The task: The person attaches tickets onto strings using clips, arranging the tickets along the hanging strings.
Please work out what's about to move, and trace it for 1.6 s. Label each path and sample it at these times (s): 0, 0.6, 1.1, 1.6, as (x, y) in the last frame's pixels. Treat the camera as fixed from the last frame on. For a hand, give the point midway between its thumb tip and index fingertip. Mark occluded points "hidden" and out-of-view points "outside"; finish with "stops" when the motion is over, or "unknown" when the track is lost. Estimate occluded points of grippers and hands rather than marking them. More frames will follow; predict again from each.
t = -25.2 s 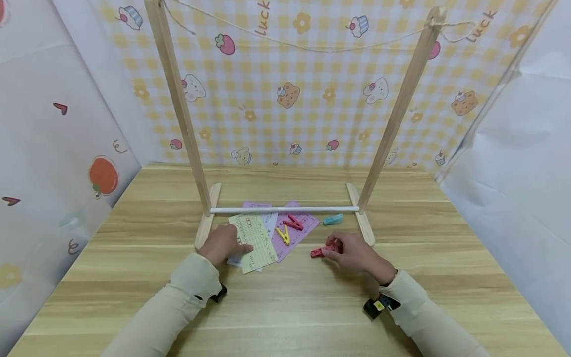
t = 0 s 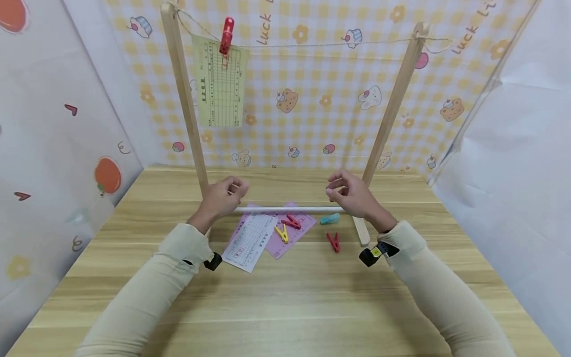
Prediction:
left hand: (242, 187) (246, 208) (247, 218) (242, 227)
right hand: (325, 187) (325, 204) (326, 214) (328, 218)

